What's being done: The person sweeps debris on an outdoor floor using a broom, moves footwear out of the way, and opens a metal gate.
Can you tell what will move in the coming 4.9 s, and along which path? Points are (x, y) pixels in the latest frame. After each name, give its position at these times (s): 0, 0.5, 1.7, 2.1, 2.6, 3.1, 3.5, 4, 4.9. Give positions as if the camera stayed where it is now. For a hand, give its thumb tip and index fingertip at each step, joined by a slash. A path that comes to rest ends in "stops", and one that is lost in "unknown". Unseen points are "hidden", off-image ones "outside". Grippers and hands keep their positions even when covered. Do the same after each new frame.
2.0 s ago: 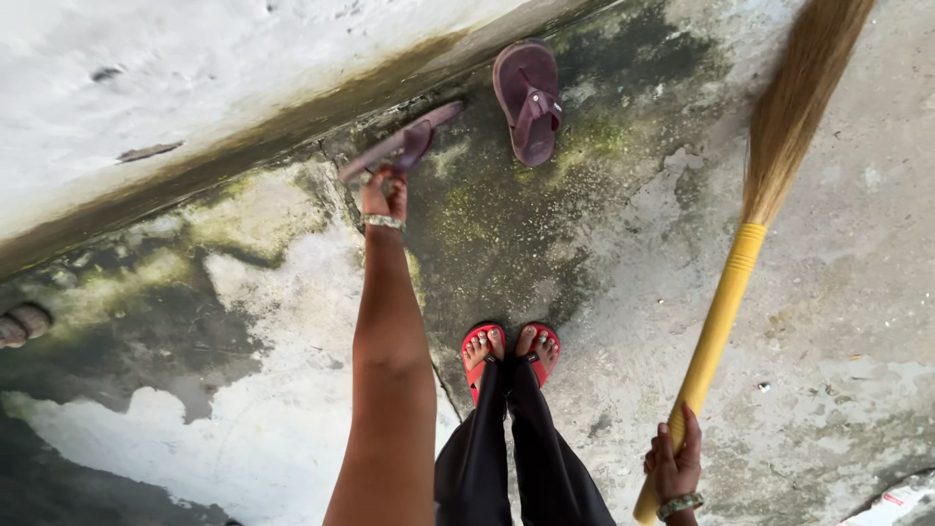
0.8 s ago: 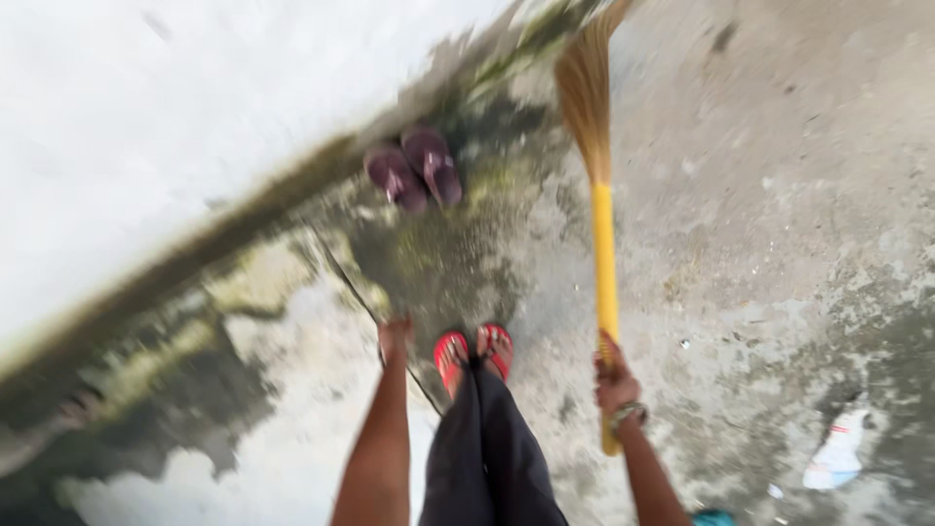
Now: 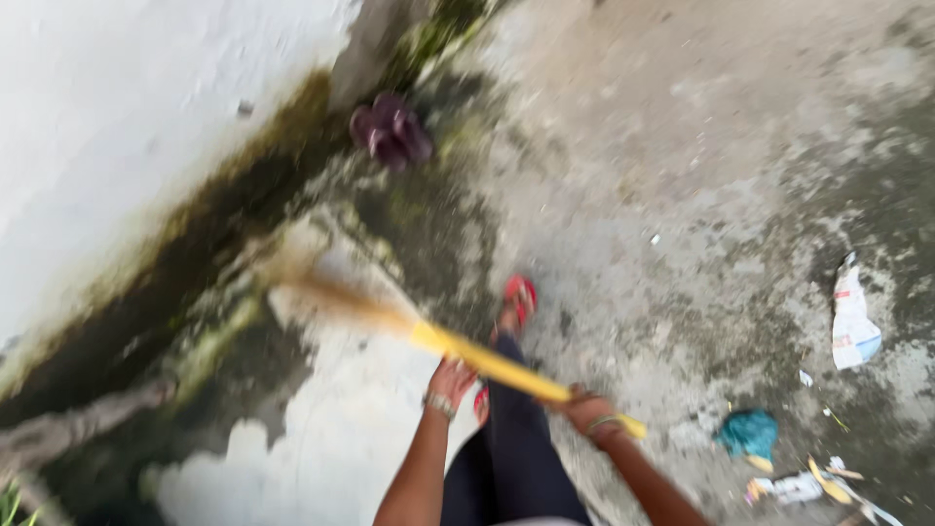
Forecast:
grass broom with yellow handle: (435, 338) (699, 287) outside (742, 500) (798, 339) (659, 484) (647, 466) (753, 286) (689, 299)
crumpled teal plastic bag: (748, 434) (748, 434) (748, 434) (748, 434) (842, 263) (871, 259) (871, 259) (890, 213) (849, 109)
large white printed paper scrap: (853, 319) (853, 319) (853, 319) (853, 319) outside (924, 204) stops
left hand: (449, 346)/(465, 346) (597, 335)/(600, 342) (712, 361)/(700, 364) (699, 326)/(686, 332) (709, 337)/(679, 346) (644, 353)/(615, 362) (629, 298)/(600, 304) (643, 283)/(615, 292) (633, 242)/(615, 244)
right hand: (564, 409)/(534, 398) (696, 409)/(697, 388) outside (676, 479)/(659, 481) (659, 370)/(668, 384) (536, 449)/(538, 472) (582, 410)/(576, 417) (611, 317)/(642, 322) (579, 271)/(578, 295)

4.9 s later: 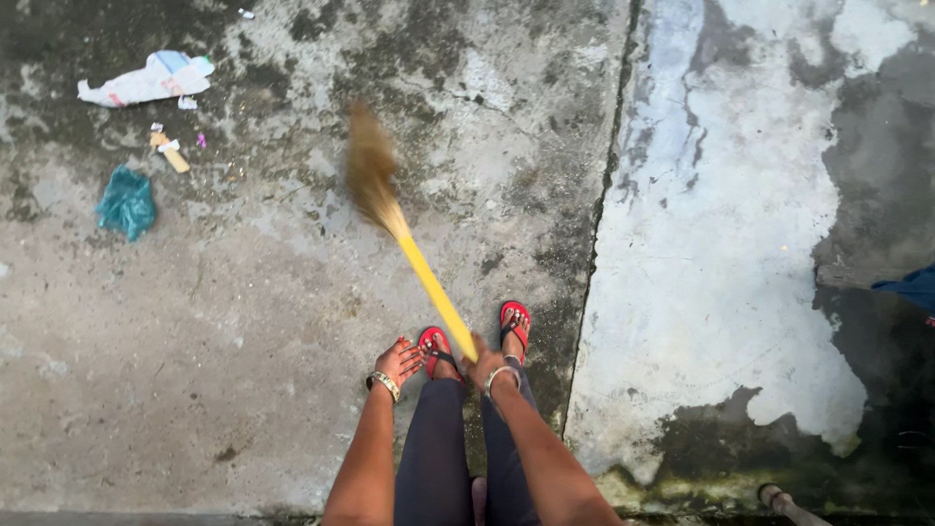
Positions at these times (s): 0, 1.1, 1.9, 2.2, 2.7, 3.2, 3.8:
grass broom with yellow handle: (408, 243) (648, 153) (497, 49) outside outside (322, 26) outside
left hand: (406, 332)/(414, 333) (534, 209)/(532, 217) (565, 101)/(571, 120) (560, 24)/(567, 49) (459, 51)/(473, 57) (406, 78)/(437, 82) (542, 72)/(571, 78)
right hand: (463, 355)/(478, 330) (576, 246)/(577, 252) (609, 156)/(612, 136) (635, 63)/(655, 42) (538, 60)/(553, 36) (449, 94)/(422, 68) (593, 83)/(594, 35)

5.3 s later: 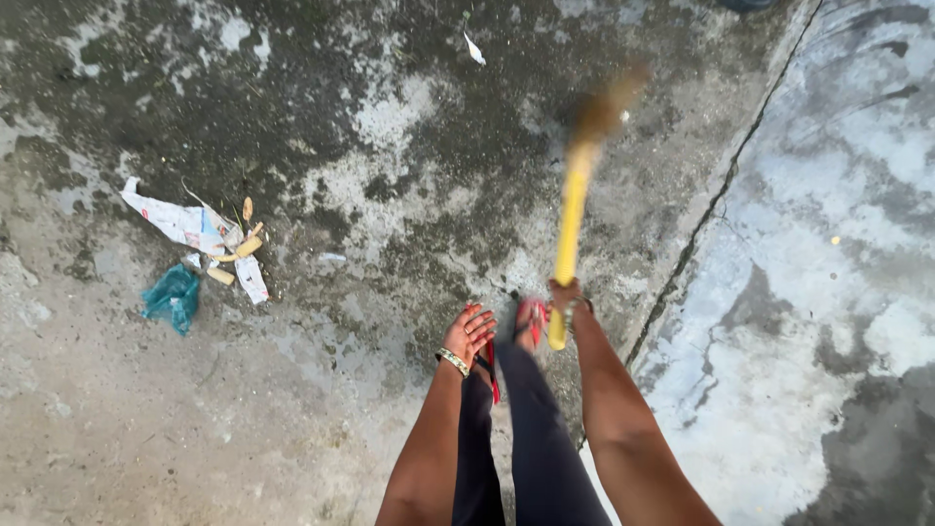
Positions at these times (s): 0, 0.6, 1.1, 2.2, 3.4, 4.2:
grass broom with yellow handle: (576, 193) (403, 203) (676, 68) (675, 130) outside (334, 55)
left hand: (468, 306)/(481, 304) (465, 281)/(479, 281) (524, 208)/(538, 213) (507, 232)/(528, 245) (464, 139)/(488, 148) (434, 40)/(445, 49)
right hand: (550, 276)/(556, 281) (507, 301)/(511, 278) (646, 158)/(648, 168) (622, 256)/(625, 259) (614, 131)/(630, 117) (465, 127)/(460, 106)

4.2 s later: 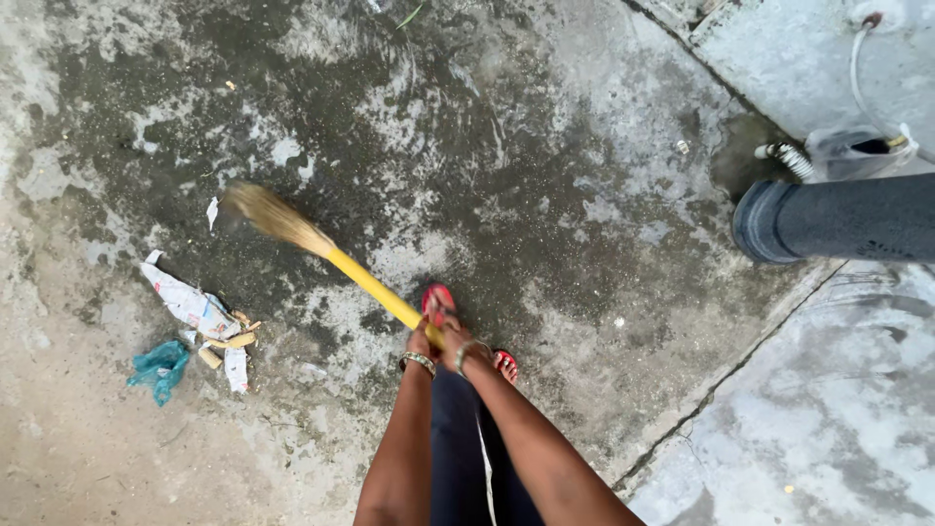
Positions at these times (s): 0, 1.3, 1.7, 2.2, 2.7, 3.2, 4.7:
grass broom with yellow handle: (345, 263) (282, 123) outside (198, 107) outside outside outside
left hand: (430, 302)/(441, 297) (337, 168)/(360, 172) (306, 159)/(330, 158) (270, 76)/(307, 78) outside outside outside
right hand: (443, 356)/(446, 330) (422, 195)/(414, 155) (391, 60)/(408, 42) (324, 103)/(319, 91) outside (281, 5)/(278, 0) outside

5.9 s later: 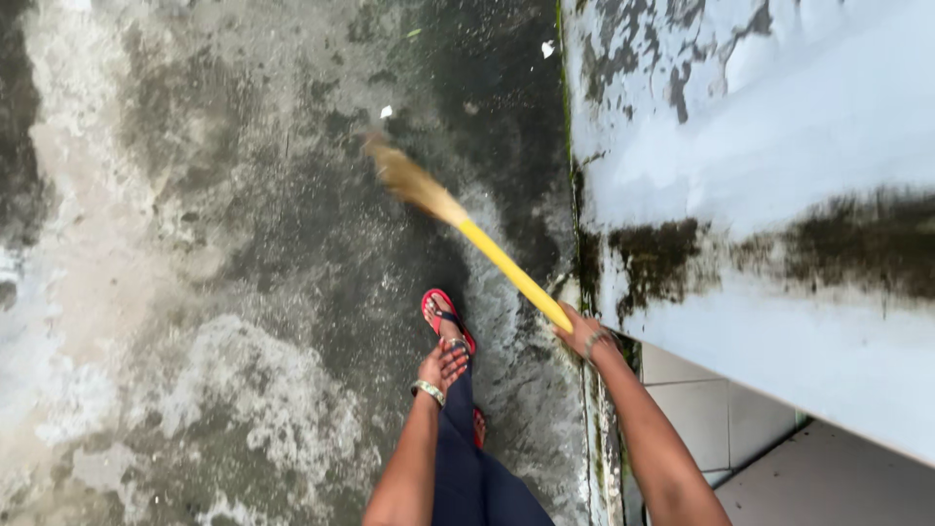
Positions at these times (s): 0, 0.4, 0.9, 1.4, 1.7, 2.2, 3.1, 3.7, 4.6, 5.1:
grass broom with yellow handle: (473, 234) (556, 123) (549, 86) (452, 83) outside outside outside (318, 262) (350, 282) (437, 181)
left hand: (443, 331)/(456, 336) (431, 269)/(444, 275) (418, 211)/(429, 218) (433, 170)/(446, 176) (467, 117)/(477, 125) (438, 111)/(450, 119) (409, 169)/(421, 173) (381, 296)/(401, 292) (400, 311)/(414, 307) (396, 328)/(412, 320)
right hand: (552, 326)/(561, 298) (548, 216)/(565, 209) (563, 186)/(582, 176) (537, 159)/(543, 142) (582, 36)/(593, 19) outside (515, 82)/(525, 92) (438, 283)/(435, 261) (477, 303)/(478, 281) (466, 276)/(478, 277)

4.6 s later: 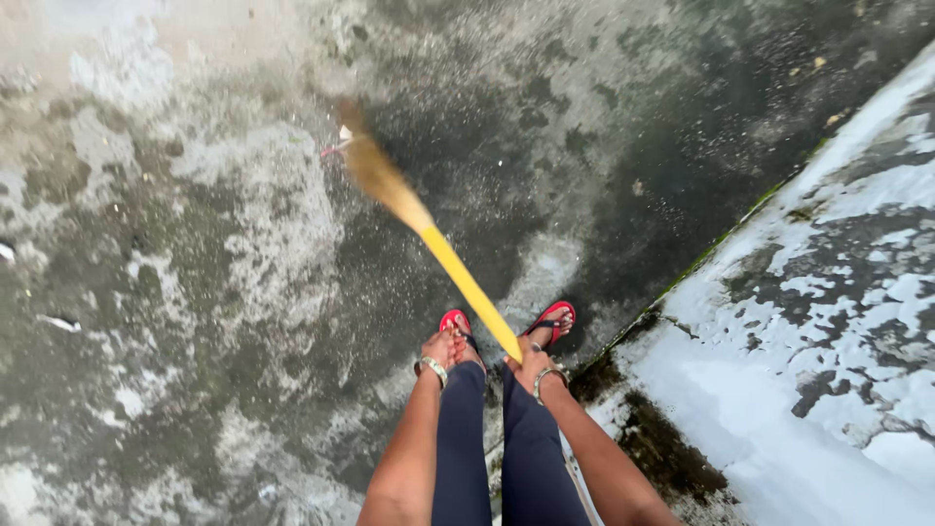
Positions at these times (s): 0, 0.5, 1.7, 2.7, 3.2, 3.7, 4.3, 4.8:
grass broom with yellow handle: (434, 240) (587, 263) (807, 164) outside outside outside outside outside
left hand: (454, 311)/(465, 316) (437, 318)/(452, 322) (587, 138)/(590, 159) outside outside outside outside outside
right hand: (506, 358)/(521, 340) (531, 348)/(535, 353) (755, 236)/(747, 235) outside outside outside outside outside

